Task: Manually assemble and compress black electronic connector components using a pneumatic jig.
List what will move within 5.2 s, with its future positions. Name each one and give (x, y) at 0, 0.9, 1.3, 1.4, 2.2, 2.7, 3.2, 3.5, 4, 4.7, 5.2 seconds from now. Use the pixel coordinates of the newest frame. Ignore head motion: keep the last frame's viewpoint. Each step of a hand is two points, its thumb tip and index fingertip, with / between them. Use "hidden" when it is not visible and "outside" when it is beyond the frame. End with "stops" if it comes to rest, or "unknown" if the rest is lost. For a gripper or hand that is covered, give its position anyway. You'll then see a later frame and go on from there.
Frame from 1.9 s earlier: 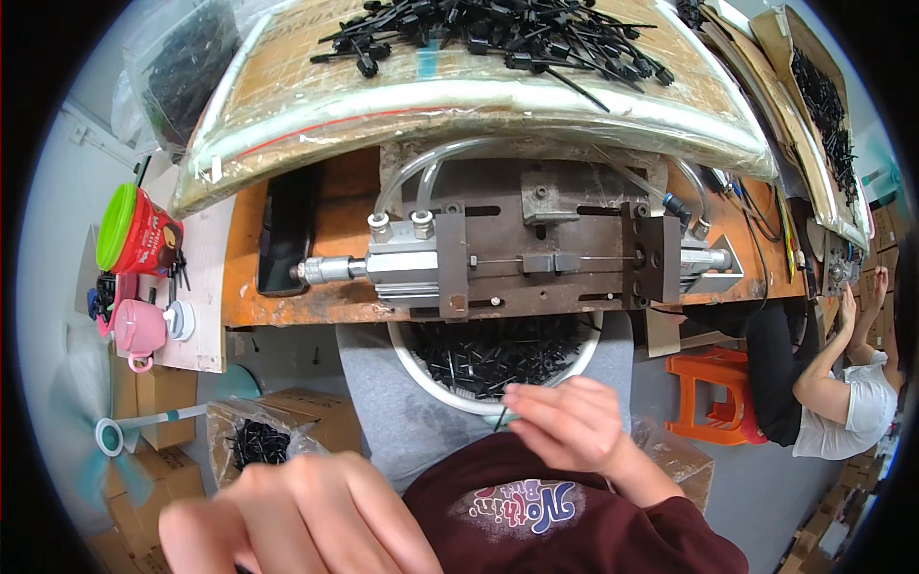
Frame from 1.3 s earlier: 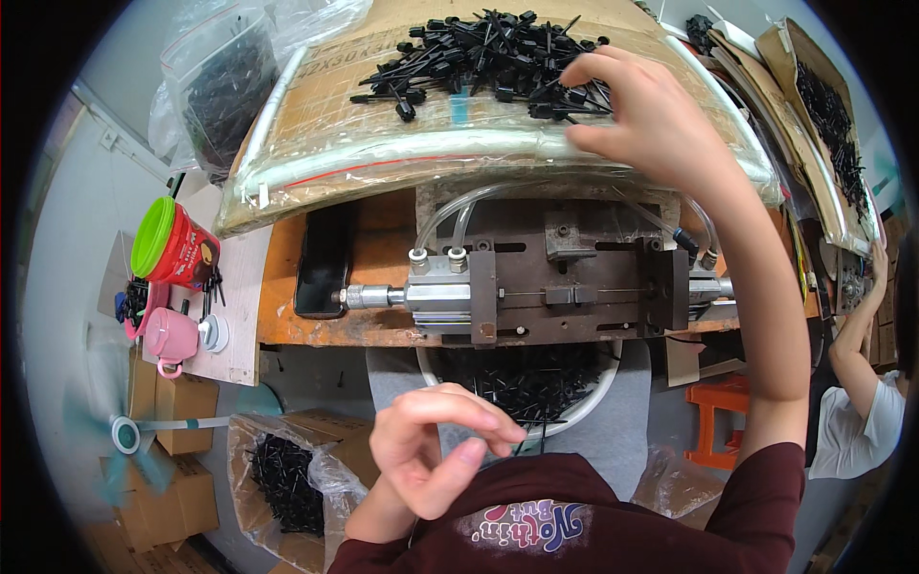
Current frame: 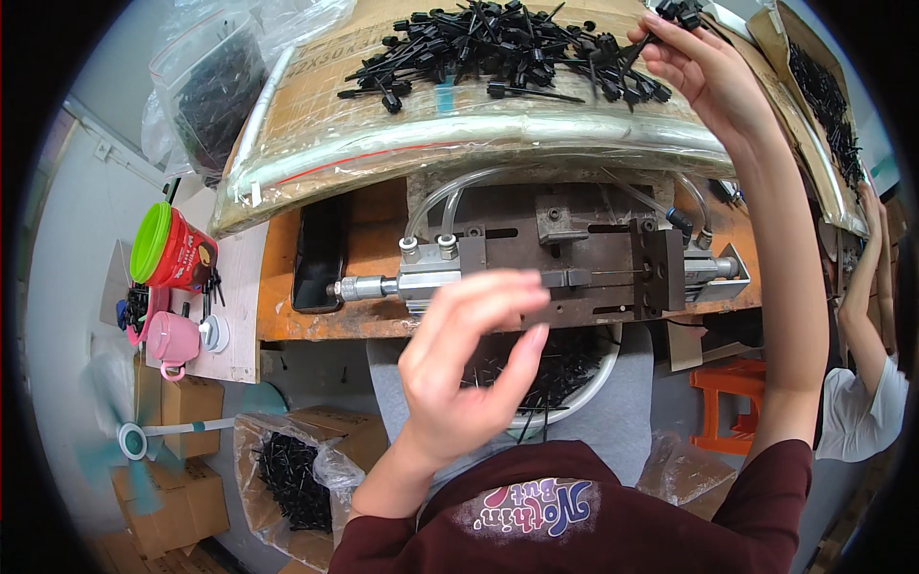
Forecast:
first bunch of black connectors: (669, 20) (709, 148) (662, 276) (659, 283) (680, 283) (648, 337) (640, 340) (646, 325) (592, 301) (562, 259) hidden
black stemmed connector: hidden (592, 232) (563, 270) (565, 269) hidden hidden hidden hidden hidden hidden hidden
black stemmed connector: hidden hidden hidden hidden (576, 316) (565, 272) hidden hidden hidden hidden hidden
black stemmed connector: hidden hidden hidden hidden hidden hidden (578, 295) (564, 273) (566, 285) hidden hidden
left hand: (526, 328)/(531, 296) (589, 298)/(598, 258) (566, 348)/(568, 324) (568, 346)/(569, 322) (572, 387)/(579, 356) (569, 348)/(570, 321) (574, 371)/(583, 335) (565, 348)/(569, 323) (561, 368)/(569, 343) (562, 441)/(561, 410) (559, 446)/(556, 427)
right hand: (651, 31)/(638, 26) (724, 140)/(705, 108) (712, 259)/(698, 241) (706, 271)/(693, 250) (720, 287)/(708, 263) (649, 338)/(664, 323) (617, 353)/(649, 307) (633, 396)/(673, 303) (599, 359)/(603, 338) (585, 340)/(581, 312) (590, 66)/(627, 42)

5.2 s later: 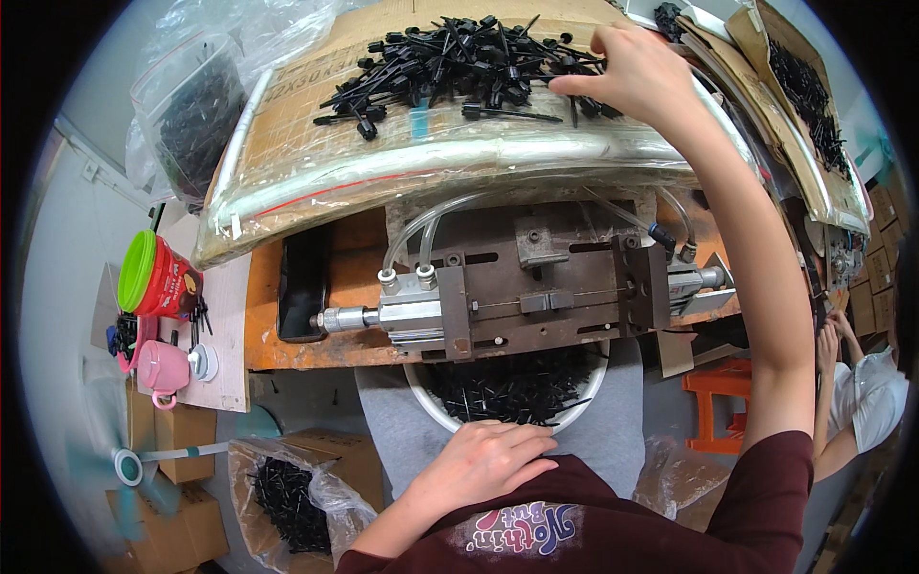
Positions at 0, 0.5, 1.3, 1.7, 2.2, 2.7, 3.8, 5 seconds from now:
second bunch of black connectors: (586, 79) (599, 94) (609, 96) (628, 39) (622, 21) (642, 206) (731, 239) (642, 361)
left hand: (551, 464)/(547, 446) (549, 463)/(543, 447) (551, 465)/(545, 447) (547, 465)/(543, 447) (561, 453)/(568, 418) (531, 330)/(492, 223) (544, 382)/(547, 358) (611, 364)/(605, 338)
right hand: (570, 80)/(607, 53) (626, 110)/(607, 70) (628, 105)/(597, 73) (619, 59)/(618, 50) (617, 29)/(607, 27) (641, 202)/(611, 189) (733, 243)/(717, 210) (612, 345)/(609, 326)

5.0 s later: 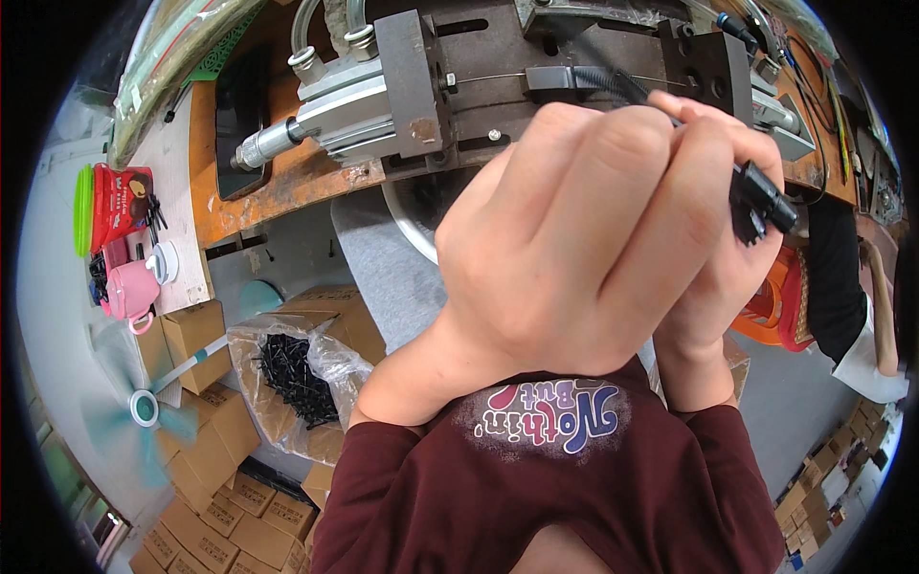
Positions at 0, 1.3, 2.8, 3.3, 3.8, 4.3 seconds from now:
second bunch of black connectors: (740, 187) (728, 251) (695, 226) hidden hidden hidden
black stemmed connector: hidden hidden hidden (574, 80) (569, 66) (564, 112)
left hand: (686, 180)/(687, 126) (644, 275)/(644, 182) (656, 285)/(665, 217) (573, 194)/(577, 157) (567, 176)/(573, 147) (603, 339)/(622, 292)
right hand: (684, 150)/(675, 121) (690, 189)/(707, 153) (678, 158)/(687, 100) (627, 238)/(604, 202) (605, 223)/(596, 201) (679, 208)/(656, 215)

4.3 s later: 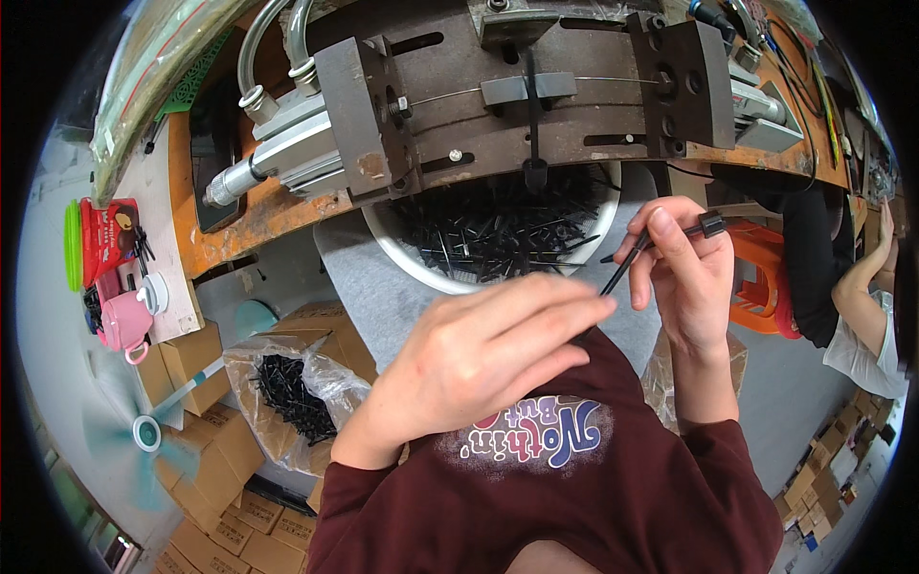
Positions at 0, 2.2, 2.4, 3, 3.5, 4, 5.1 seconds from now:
black stemmed connector: (623, 267) (636, 277) (630, 276) (625, 226) (534, 77) (531, 79) hidden
black stemmed connector: (682, 234) (703, 256) (698, 253) (710, 226) (735, 242) (640, 124) (530, 110)
left hand: (583, 356)/(600, 309) (571, 366)/(582, 341) (570, 363)/(582, 335) (567, 326)/(584, 292) (553, 197)/(550, 158) (547, 201)/(549, 165) unknown
right hand: (659, 214)/(635, 223) (669, 228)/(644, 235) (663, 233)/(640, 241) (677, 201)/(646, 177) (765, 342)/(746, 179) (621, 217)/(653, 176) outside

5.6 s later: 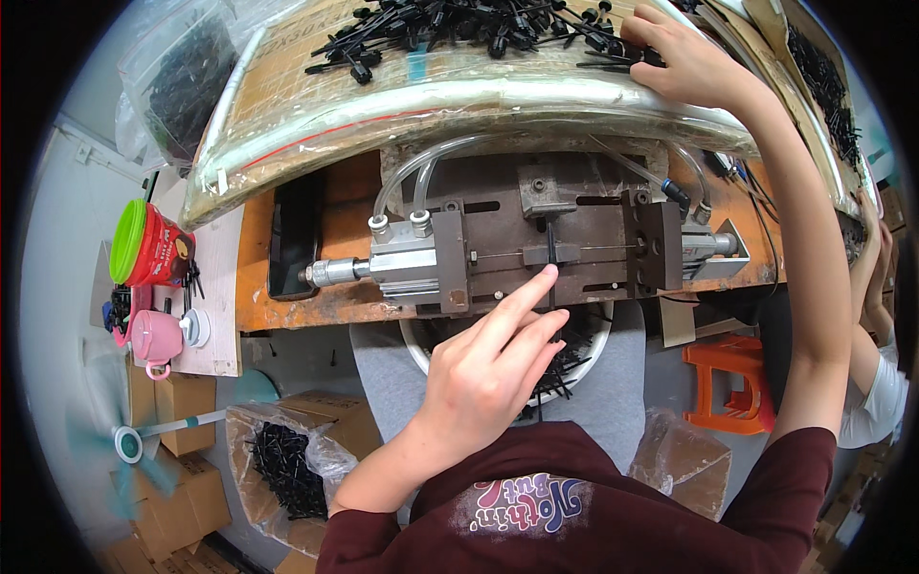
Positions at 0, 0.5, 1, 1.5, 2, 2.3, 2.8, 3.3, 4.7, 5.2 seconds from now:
black stemmed connector: (551, 255) (556, 245) (557, 237) hidden hidden hidden hidden hidden hidden hidden
third bunch of black connectors: (632, 60) (668, 56) (715, 48) (625, 256) (664, 278) (709, 296) (684, 335) (608, 338) (630, 326) (688, 351)
black stemmed connector: hidden hidden hidden hidden (622, 376) (555, 267) (554, 247) hidden hidden hidden
black stemmed connector: hidden hidden hidden hidden hidden hidden hidden hidden (623, 334) (555, 243)
left hand: (553, 347)/(557, 319) (559, 325)/(560, 302) (558, 323)/(559, 302) (593, 366)/(593, 321) (573, 430)/(601, 408) (556, 346)/(562, 320) (553, 329)/(559, 300) (595, 412)/(609, 387) (577, 405)/(603, 376) (555, 326)/(560, 300)
right hand: (643, 68)/(632, 28) (664, 67)/(665, 45) (680, 47)/(683, 46) (583, 251)/(607, 256) (666, 231)/(667, 239) (719, 256)/(717, 262) (699, 326)/(689, 317) (632, 337)/(612, 331) (661, 312)/(628, 322) (694, 366)/(687, 325)

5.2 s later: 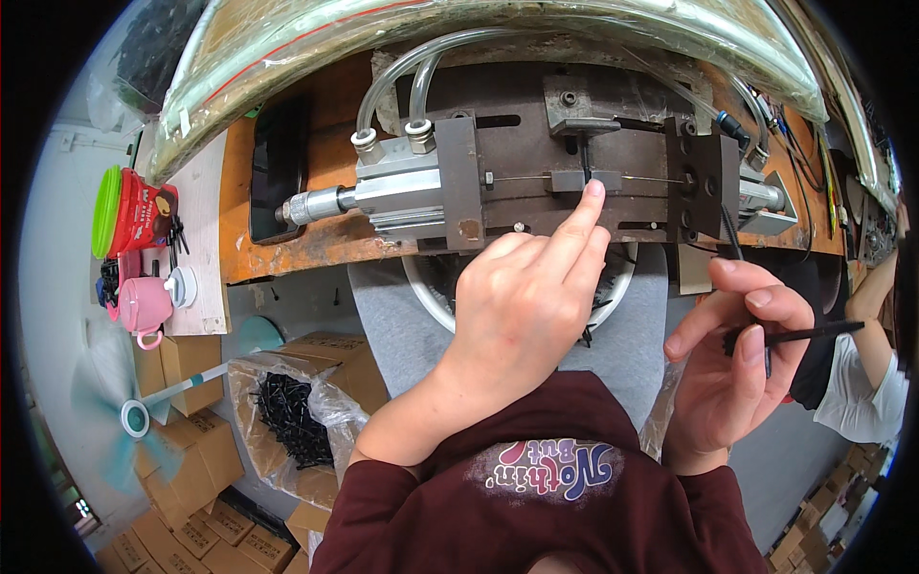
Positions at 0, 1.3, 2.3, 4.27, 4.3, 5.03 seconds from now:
third bunch of black connectors: (761, 327) (735, 288) (664, 279) hidden hidden hidden
black stemmed connector: hidden (590, 200) (591, 228) hidden hidden hidden
left hand: (584, 268)/(592, 238) (588, 297)/(605, 259) (611, 366)/(641, 334) (536, 366)/(547, 358) (537, 366)/(548, 357) (504, 274)/(500, 258)
right hand: (758, 342)/(753, 290) (752, 289)/(709, 228) (648, 273)/(647, 289) (596, 351)/(593, 331) (596, 351)/(593, 331) (566, 353)/(555, 322)

